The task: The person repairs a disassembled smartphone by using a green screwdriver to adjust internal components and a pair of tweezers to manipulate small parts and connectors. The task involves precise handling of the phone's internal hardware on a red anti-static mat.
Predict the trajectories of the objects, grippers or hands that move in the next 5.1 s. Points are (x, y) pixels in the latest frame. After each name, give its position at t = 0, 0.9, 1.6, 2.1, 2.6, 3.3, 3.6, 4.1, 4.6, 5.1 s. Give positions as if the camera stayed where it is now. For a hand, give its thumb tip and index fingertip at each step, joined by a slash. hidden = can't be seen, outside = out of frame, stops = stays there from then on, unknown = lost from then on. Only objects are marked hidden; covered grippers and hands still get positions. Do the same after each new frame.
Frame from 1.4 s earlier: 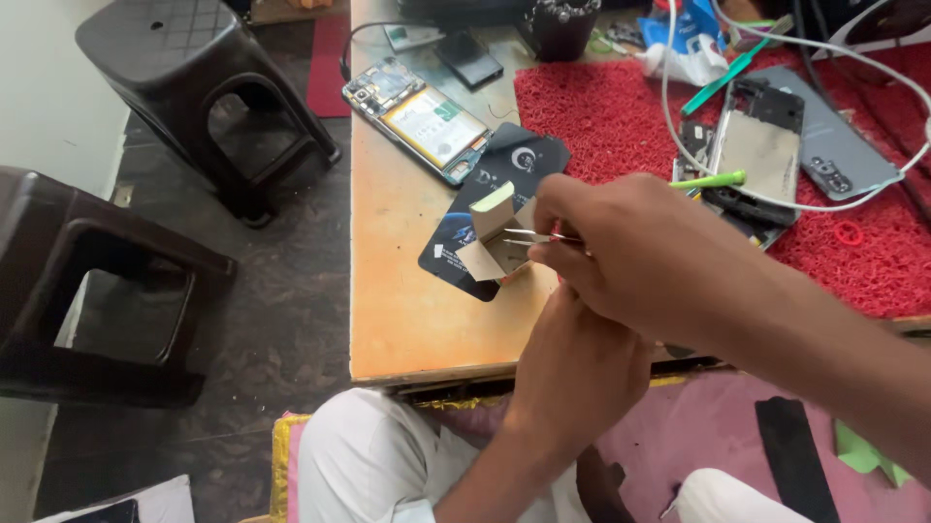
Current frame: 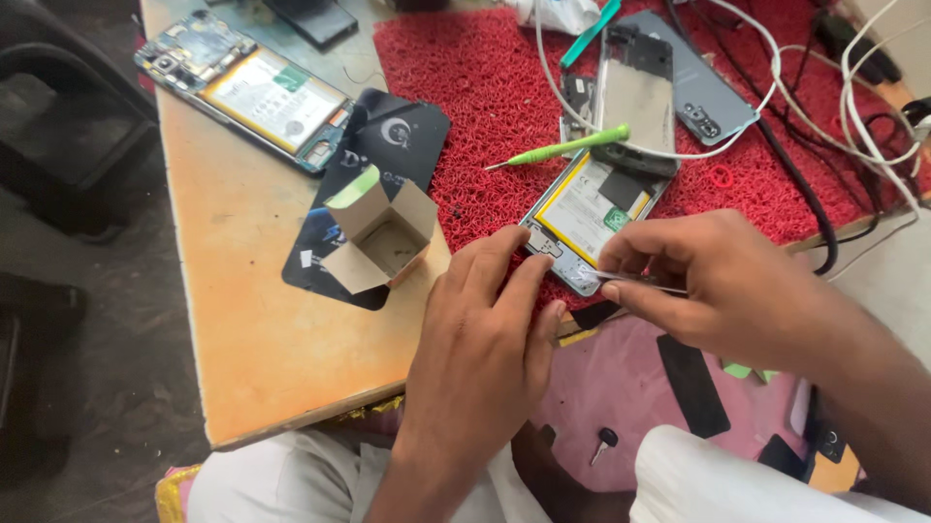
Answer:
metal tweezers: (634, 282) (610, 289) (611, 287) (600, 279) (598, 296) (599, 290) (600, 289) (607, 292) (607, 284) (597, 272)
right hand: (603, 293)/(608, 275) (590, 293)/(601, 278) (609, 307)/(598, 275) (604, 299)/(604, 274) (594, 311)/(599, 306) (585, 299)/(591, 276) (587, 298)/(594, 275) (598, 304)/(607, 282) (594, 299)/(596, 283) (590, 292)/(591, 268)

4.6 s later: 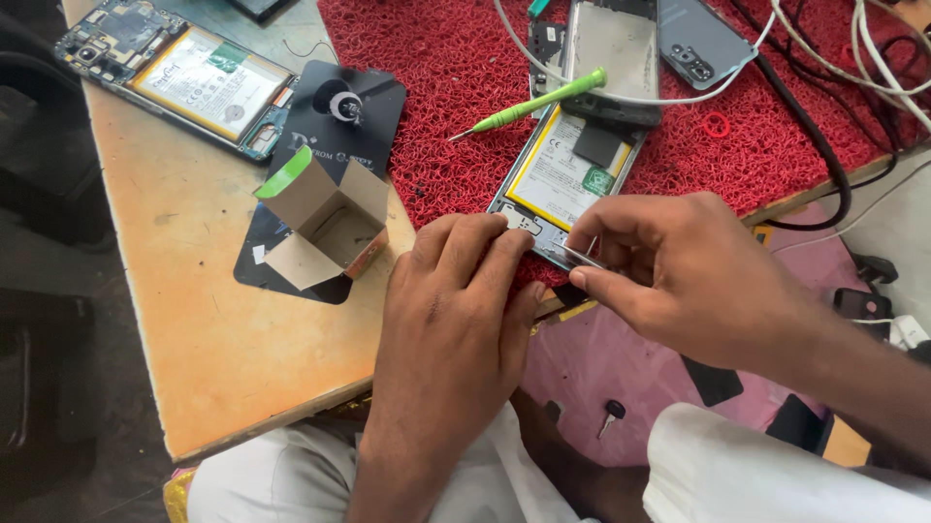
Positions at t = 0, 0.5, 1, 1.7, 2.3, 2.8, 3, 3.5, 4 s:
metal tweezers: (589, 263) (578, 250) (586, 257) (589, 260) (581, 271) (598, 273) (592, 267) (580, 264) (566, 257)
right hand: (576, 281)/(578, 262) (571, 273)/(572, 246) (571, 278)/(573, 253) (574, 276)/(586, 256) (565, 281)/(582, 268) (597, 291)/(602, 271) (590, 288)/(589, 265) (586, 279)/(594, 270) (575, 272)/(585, 267)

